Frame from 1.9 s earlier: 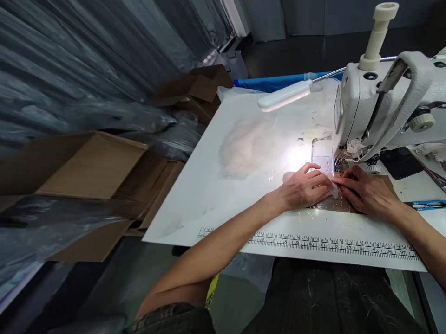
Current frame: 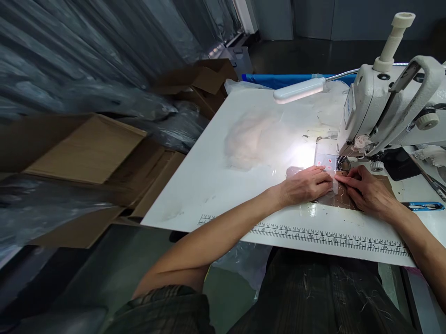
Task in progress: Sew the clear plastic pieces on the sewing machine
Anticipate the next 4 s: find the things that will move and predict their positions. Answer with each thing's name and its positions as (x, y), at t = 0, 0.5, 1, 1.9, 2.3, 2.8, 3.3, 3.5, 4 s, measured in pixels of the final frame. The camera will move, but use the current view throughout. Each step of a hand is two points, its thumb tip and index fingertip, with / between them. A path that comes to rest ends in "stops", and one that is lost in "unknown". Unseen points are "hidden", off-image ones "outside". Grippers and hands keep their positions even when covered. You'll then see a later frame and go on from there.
translucent plastic piece: (326, 174) (326, 172) (327, 172) (327, 167) stops
left hand: (329, 186)/(326, 188) (332, 186)/(327, 185) (330, 179)/(330, 176) (332, 177)/(334, 167) (332, 177)/(331, 168) (333, 178)/(330, 168) (333, 179)/(332, 169) (334, 178)/(331, 169) (330, 174)/(327, 171)
right hand: (347, 185)/(331, 177) (344, 191)/(331, 189) (345, 191)/(333, 189) (344, 188)/(332, 180) stops

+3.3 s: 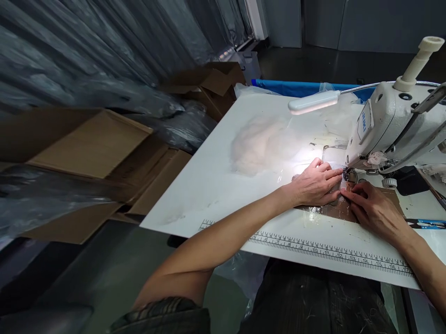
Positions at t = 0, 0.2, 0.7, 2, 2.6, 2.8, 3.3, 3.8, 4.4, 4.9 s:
translucent plastic piece: (334, 176) (334, 176) (334, 175) (333, 174) (334, 169) (333, 167) (333, 165) (331, 161) (332, 159) (335, 161)
left hand: (340, 190)/(339, 180) (341, 189)/(338, 180) (338, 186)/(335, 182) (336, 204)/(333, 199) (334, 199)/(333, 191) (334, 198)/(333, 189) (336, 197)/(333, 185) (339, 197)/(334, 179) (338, 178)/(340, 166) (340, 161)/(342, 153)
right hand: (351, 200)/(339, 191) (351, 200)/(340, 190) (352, 199)/(340, 191) (350, 199)/(340, 189) (348, 193)/(342, 183) (349, 193)/(343, 184) (348, 193)/(342, 183) (366, 173)/(360, 189) (368, 186)/(365, 187) (368, 192)/(360, 188)

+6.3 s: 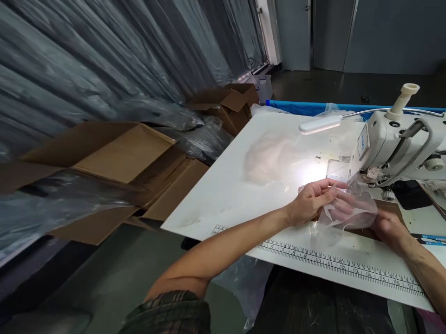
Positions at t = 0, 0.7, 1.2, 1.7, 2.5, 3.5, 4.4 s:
translucent plastic piece: (347, 208) (343, 214) (336, 203) (329, 203) (313, 209) (280, 160) (280, 159)
translucent plastic piece: hidden hidden hidden hidden (283, 156) hidden (311, 219)
left hand: (342, 193)/(349, 188) (345, 208)/(351, 203) (340, 189)/(336, 183) unknown
right hand: (371, 219)/(345, 210) (354, 210)/(353, 210) (355, 206)/(351, 205) (354, 209)/(350, 208) (329, 222)/(325, 218) (291, 175)/(293, 181) (316, 230)/(309, 221)

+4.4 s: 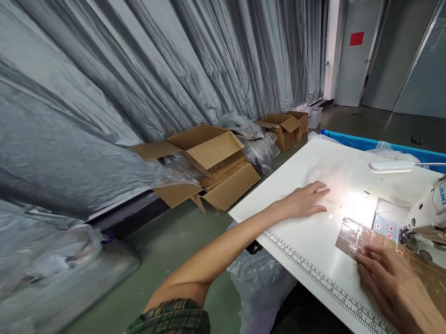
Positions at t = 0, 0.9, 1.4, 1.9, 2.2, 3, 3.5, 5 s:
translucent plastic piece: (359, 255) (398, 277) (409, 271) (428, 279) (426, 276) (370, 249) (365, 246) (386, 238)
left hand: (324, 211)/(329, 194) (413, 273)/(406, 253) (382, 240)/(383, 231) (393, 271)/(403, 279) (387, 263)/(396, 270) (371, 209)/(370, 214) (386, 230)/(376, 218) (390, 263)/(380, 259)
right hand: (363, 270)/(355, 257) (429, 295)/(406, 251) (427, 291)/(417, 293) (429, 261)/(428, 270) (422, 260)/(413, 251) (371, 230)/(364, 231) (382, 293)/(367, 276) (416, 232)/(414, 235)

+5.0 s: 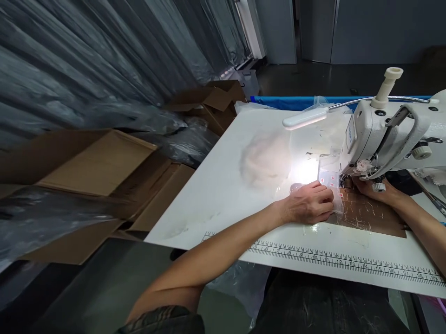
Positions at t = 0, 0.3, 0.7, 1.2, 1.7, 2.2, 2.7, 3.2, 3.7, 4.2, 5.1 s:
left hand: (333, 209)/(326, 209) (331, 209)/(328, 210) (329, 206)/(332, 208) (333, 204)/(338, 204) (330, 209)/(331, 212) (333, 208)/(332, 205) (332, 210)/(334, 205) (334, 216)/(329, 213) (330, 210)/(324, 212) (333, 214)/(331, 211) (334, 208)/(334, 209)

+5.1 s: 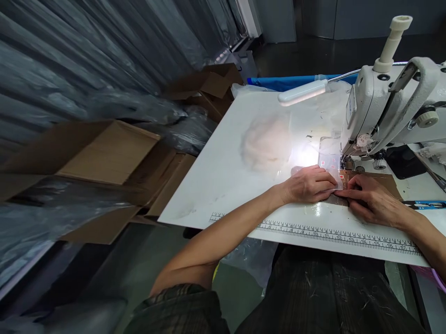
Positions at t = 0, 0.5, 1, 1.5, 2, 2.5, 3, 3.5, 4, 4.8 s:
translucent plastic piece: (330, 173) (330, 172) (329, 172) (330, 173) (329, 173) (330, 171) (329, 170) (329, 170) (330, 162) (330, 163)
left hand: (334, 188)/(334, 190) (333, 194)/(334, 192) (335, 193)/(334, 192) (335, 193)/(331, 193) (334, 193)/(330, 193) (335, 194)/(328, 179) (334, 193)/(325, 181) (338, 184)/(331, 173) (335, 175)/(338, 162) (334, 175)/(334, 167)
right hand: (349, 199)/(332, 196) (352, 191)/(335, 185) (352, 188)/(336, 182) (357, 182)/(343, 174) (352, 195)/(337, 193) (350, 195)/(337, 191) (350, 196)/(337, 191) (350, 196)/(337, 191) (348, 187)/(339, 178) (347, 187)/(338, 178)

